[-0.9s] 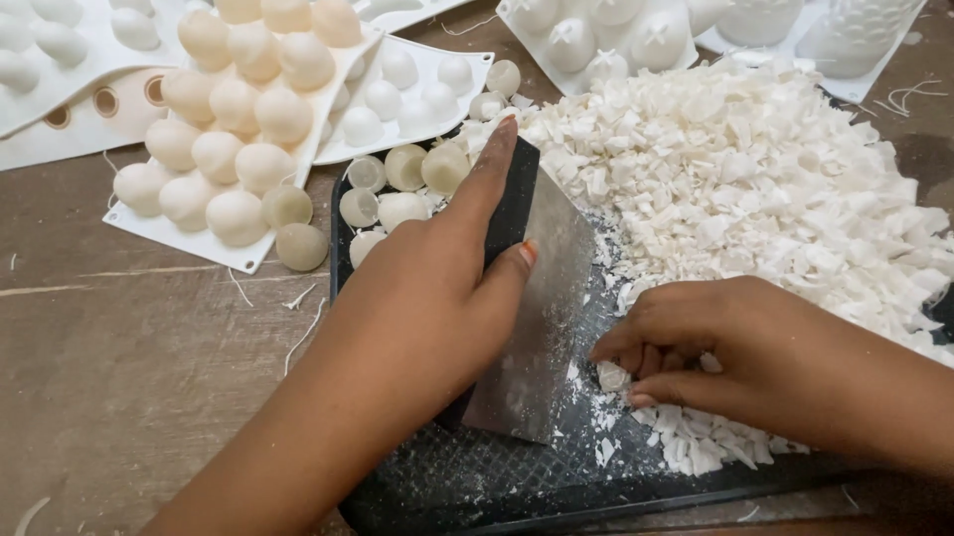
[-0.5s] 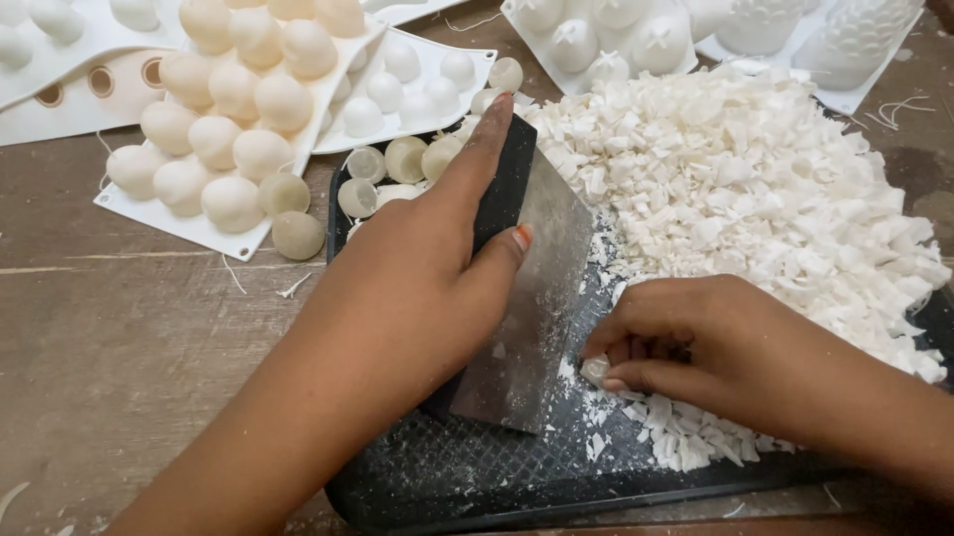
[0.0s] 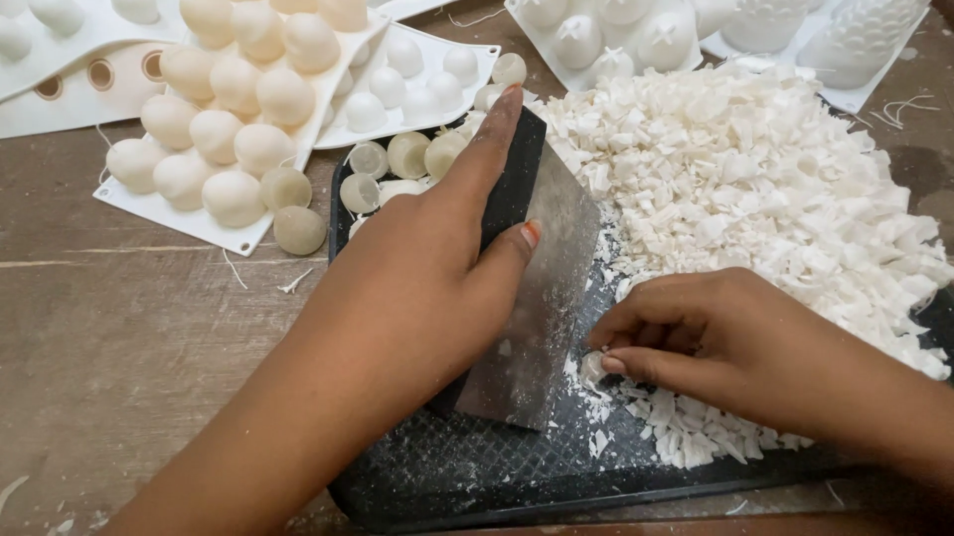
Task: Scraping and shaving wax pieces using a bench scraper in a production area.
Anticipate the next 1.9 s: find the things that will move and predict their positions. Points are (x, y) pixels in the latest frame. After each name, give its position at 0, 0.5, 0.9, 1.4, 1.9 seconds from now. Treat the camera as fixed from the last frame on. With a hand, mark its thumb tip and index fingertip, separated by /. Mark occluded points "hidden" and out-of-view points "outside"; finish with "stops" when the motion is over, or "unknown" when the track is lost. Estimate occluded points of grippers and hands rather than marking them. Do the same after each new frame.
metal bench scraper with black handle: (532, 277) (539, 270) (548, 267) (555, 276) (560, 277)
left hand: (523, 238)/(493, 94) (530, 231)/(500, 81) (538, 231)/(499, 82) (540, 247)/(508, 102) (545, 258)/(515, 94)

